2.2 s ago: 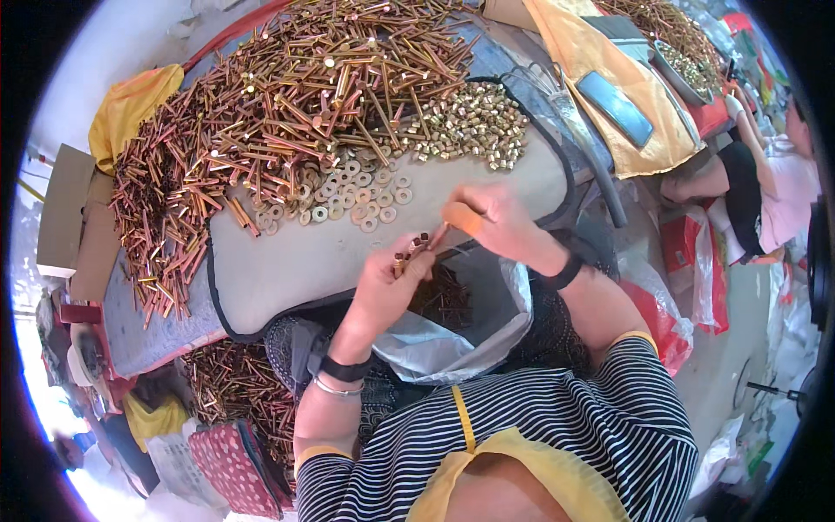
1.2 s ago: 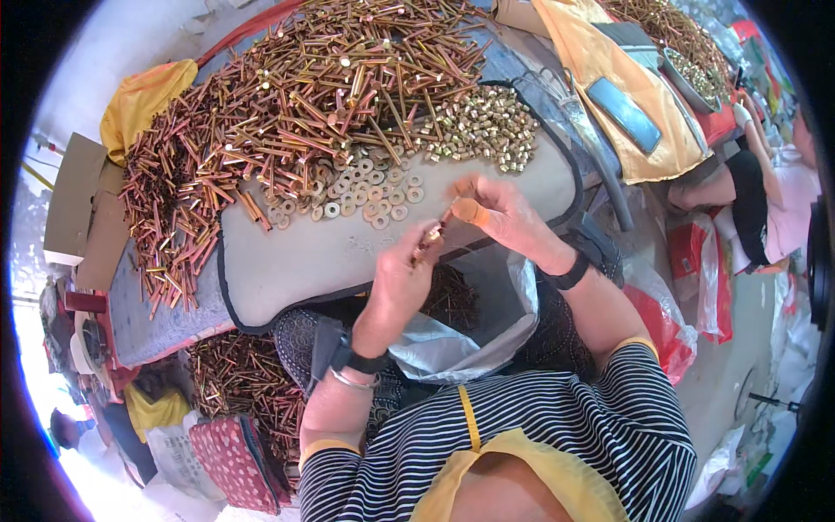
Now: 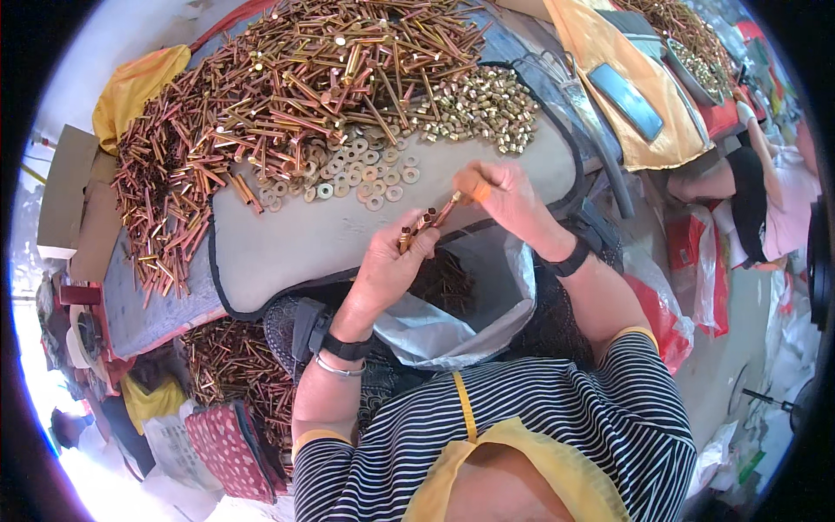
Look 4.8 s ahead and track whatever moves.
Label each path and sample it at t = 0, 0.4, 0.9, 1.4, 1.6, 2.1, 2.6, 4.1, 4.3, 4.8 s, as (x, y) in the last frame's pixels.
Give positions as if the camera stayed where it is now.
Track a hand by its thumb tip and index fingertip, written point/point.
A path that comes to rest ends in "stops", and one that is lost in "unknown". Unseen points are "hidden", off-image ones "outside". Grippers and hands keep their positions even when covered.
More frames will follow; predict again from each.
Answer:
bunch of copper-colored metal sleeves: (415, 230) (413, 227) (412, 228) (411, 232) (407, 229) (325, 206) (315, 206) (319, 209) (333, 209) (344, 216)
copper-colored sleeve anchor: hidden hidden hidden hidden hidden hidden hidden (317, 188) (339, 186) (353, 184)
long brass-colored bolt: hidden hidden hidden hidden hidden hidden (347, 92) (422, 197) (425, 188) (426, 179)
left hand: (434, 233)/(439, 227) (434, 234)/(440, 223) (431, 234)/(435, 223) (433, 238)/(437, 227) (430, 234)/(434, 229) (352, 199)/(363, 184) (324, 193)/(334, 175) (309, 191)/(317, 169) (323, 188)/(329, 170) (341, 191)/(347, 185)
right hand: (455, 193)/(455, 189) (452, 196)/(454, 183) (458, 189)/(463, 188) (451, 196)/(454, 193) (451, 194)/(453, 191) (415, 147)/(409, 127) (366, 119)/(358, 106) (445, 195)/(442, 193) (442, 182)/(431, 181) (437, 187)/(418, 171)

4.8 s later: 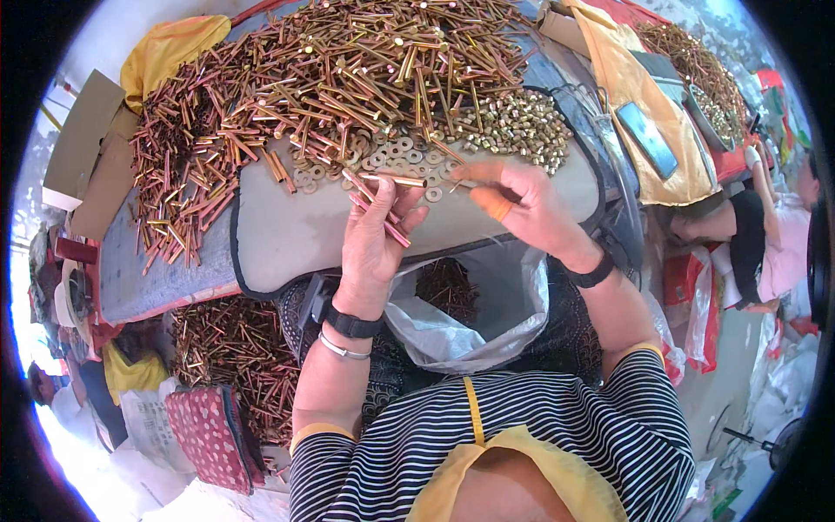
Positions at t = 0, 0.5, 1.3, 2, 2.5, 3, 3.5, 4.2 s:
bunch of copper-colored metal sleeves: (380, 209) (433, 223) (390, 205) (396, 217) (423, 213) (440, 230) stops
copper-colored sleeve anchor: (393, 179) (393, 174) (395, 167) (405, 172) (450, 194) (481, 220) (470, 208) (470, 221)
left hand: (381, 183)/(386, 179) (454, 211)/(462, 201) (397, 179)/(408, 161) (405, 188)/(420, 175) (446, 207)/(458, 201) (470, 236)/(483, 235) (460, 229)/(463, 214) (465, 234)/(469, 225)
right hand: (476, 193)/(462, 175) (444, 242)/(444, 180) (487, 165)/(477, 153) (507, 168)/(502, 160) (517, 171)/(508, 163) (495, 205)/(493, 197) (486, 195)/(487, 201) (484, 204)/(485, 200)

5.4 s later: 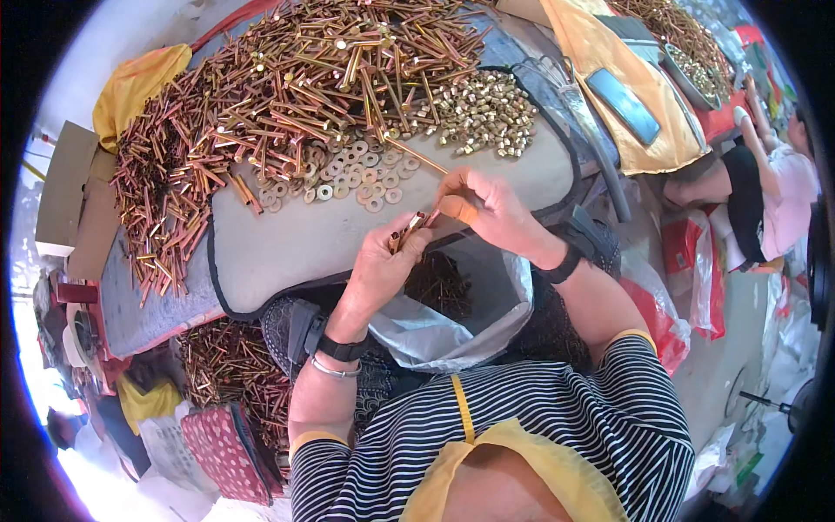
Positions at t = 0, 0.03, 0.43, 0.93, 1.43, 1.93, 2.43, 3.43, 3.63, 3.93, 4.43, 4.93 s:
bunch of copper-colored metal sleeves: (404, 234) (405, 234) (409, 237) (371, 233) (334, 230) (329, 227) (345, 230) (365, 229) (364, 231) (389, 224) (365, 235) (368, 233)
copper-colored sleeve anchor: (432, 218) (432, 218) (441, 217) (434, 279) hidden hidden hidden hidden hidden hidden hidden hidden
copper-colored sleeve anchor: hidden hidden hidden hidden (331, 196) (326, 197) (352, 192) (368, 187) (370, 190) (363, 190) (352, 190) (395, 186)
long brass-colored bolt: (416, 155) (416, 155) (416, 155) (415, 158) (434, 144) (424, 175) (432, 172) (440, 179) (422, 195) hidden hidden hidden
left hand: (427, 233)/(434, 222) (427, 233)/(434, 222) (432, 233)/(440, 222) (421, 240)/(429, 235) (331, 195)/(345, 180) (316, 196)/(322, 183) (336, 193)/(341, 185) (353, 191)/(362, 188) (356, 190)/(366, 188) (402, 207)/(409, 202) (345, 190)/(364, 172) (386, 199)/(407, 195)
right hand: (448, 195)/(452, 187) (448, 197)/(450, 190) (446, 203)/(449, 195) (437, 167)/(443, 160) (458, 164)/(459, 154) (446, 172)/(441, 167) (453, 175)/(436, 164) (459, 193)/(441, 176) (445, 202)/(427, 184) (398, 246)/(383, 199) (478, 157)/(475, 151) (460, 191)/(463, 178)

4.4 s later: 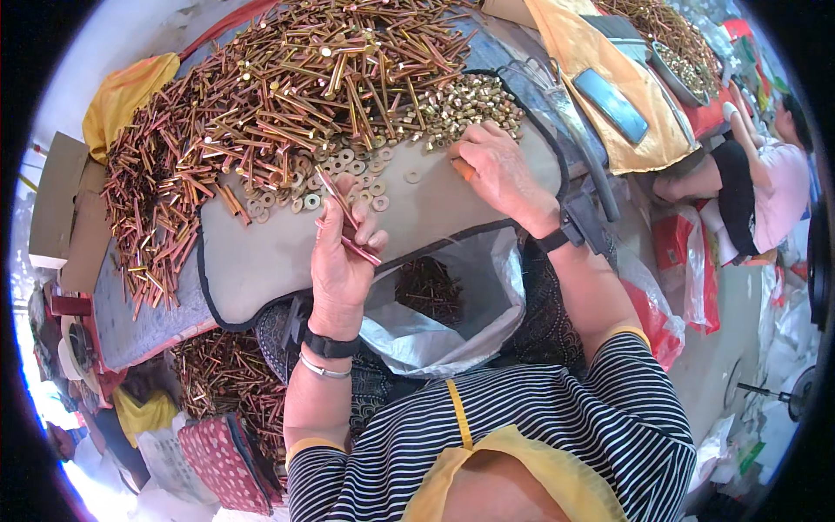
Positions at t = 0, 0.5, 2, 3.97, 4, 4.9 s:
bunch of copper-colored metal sleeves: (352, 244) (355, 242) (392, 254) (378, 254) stops
copper-colored sleeve anchor: (338, 200) (381, 194) (418, 219) stops
left hand: (331, 200)/(349, 181) (372, 207)/(393, 203) (412, 235)/(412, 224) (417, 236)/(425, 235) stops
right hand: (463, 162)/(461, 156) (446, 196)/(449, 184) (434, 203)/(434, 199) (437, 201)/(437, 198) (436, 202)/(436, 197) (437, 203)/(443, 197)

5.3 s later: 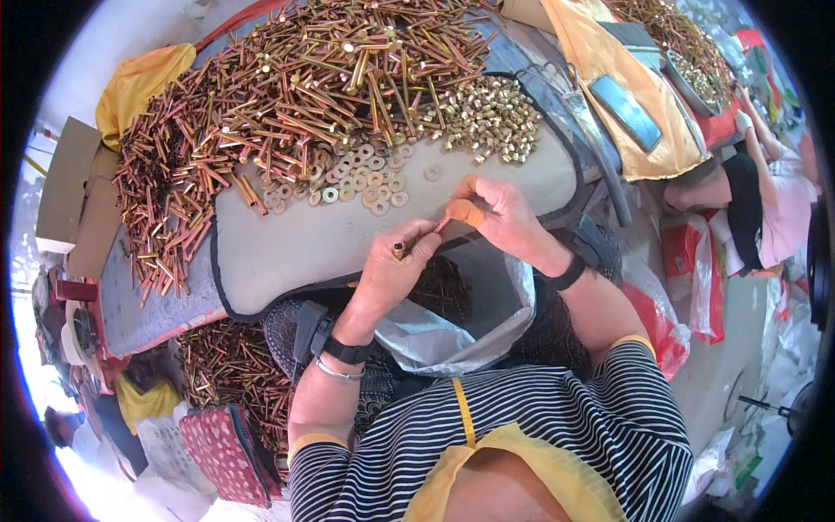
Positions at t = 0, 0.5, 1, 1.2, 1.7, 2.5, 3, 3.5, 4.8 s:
bunch of copper-colored metal sleeves: (399, 249) (370, 241) (338, 231) (362, 223) (369, 205) (360, 193) (368, 195) (401, 204) (431, 217)
long brass-colored bolt: hidden hidden (390, 108) (389, 98) (411, 126) (447, 176) (420, 194) hidden hidden
flat metal washer: (432, 174) (432, 174) (432, 174) (432, 174) (432, 174) (442, 176) (417, 197) hidden hidden
left hand: (439, 236)/(444, 231) (433, 242)/(434, 224) (348, 200)/(373, 200) (350, 203)/(363, 188) (358, 201)/(369, 192) (345, 197)/(355, 184) (353, 198)/(363, 192) (397, 207)/(402, 196) (427, 227)/(440, 226)
right hand: (451, 211)/(454, 205) (453, 212)/(459, 221) (397, 127)/(407, 121) (406, 115)/(417, 112) (472, 152)/(468, 152) (461, 180)/(439, 172) (440, 199)/(424, 185) (411, 234)/(406, 177) (456, 195)/(448, 184)

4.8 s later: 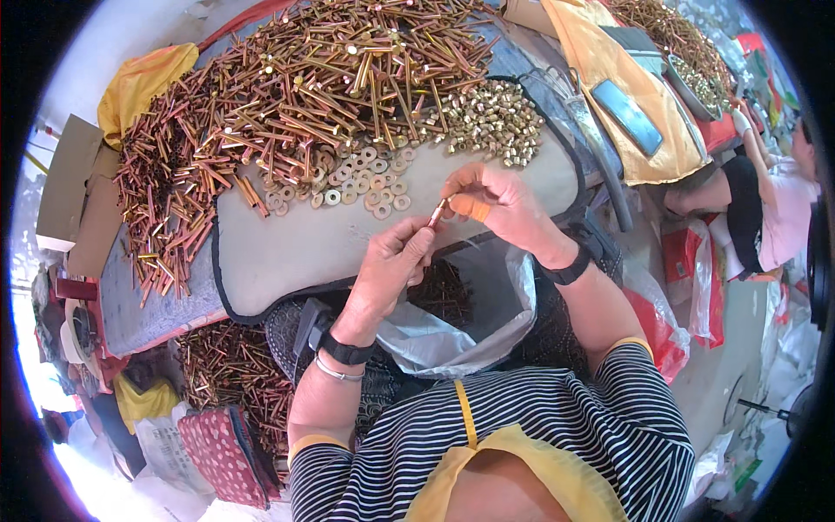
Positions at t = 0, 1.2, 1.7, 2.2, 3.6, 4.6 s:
left hand: (429, 231)/(441, 229) (426, 233)/(432, 222) (434, 235)/(441, 223) (435, 238)/(441, 226) (432, 239)/(436, 225) (210, 228)/(195, 196)
right hand: (458, 199)/(450, 188) (449, 210)/(451, 206) (455, 200)/(456, 198) (459, 201)/(460, 194) (455, 202)/(460, 201) (461, 184)/(462, 179)

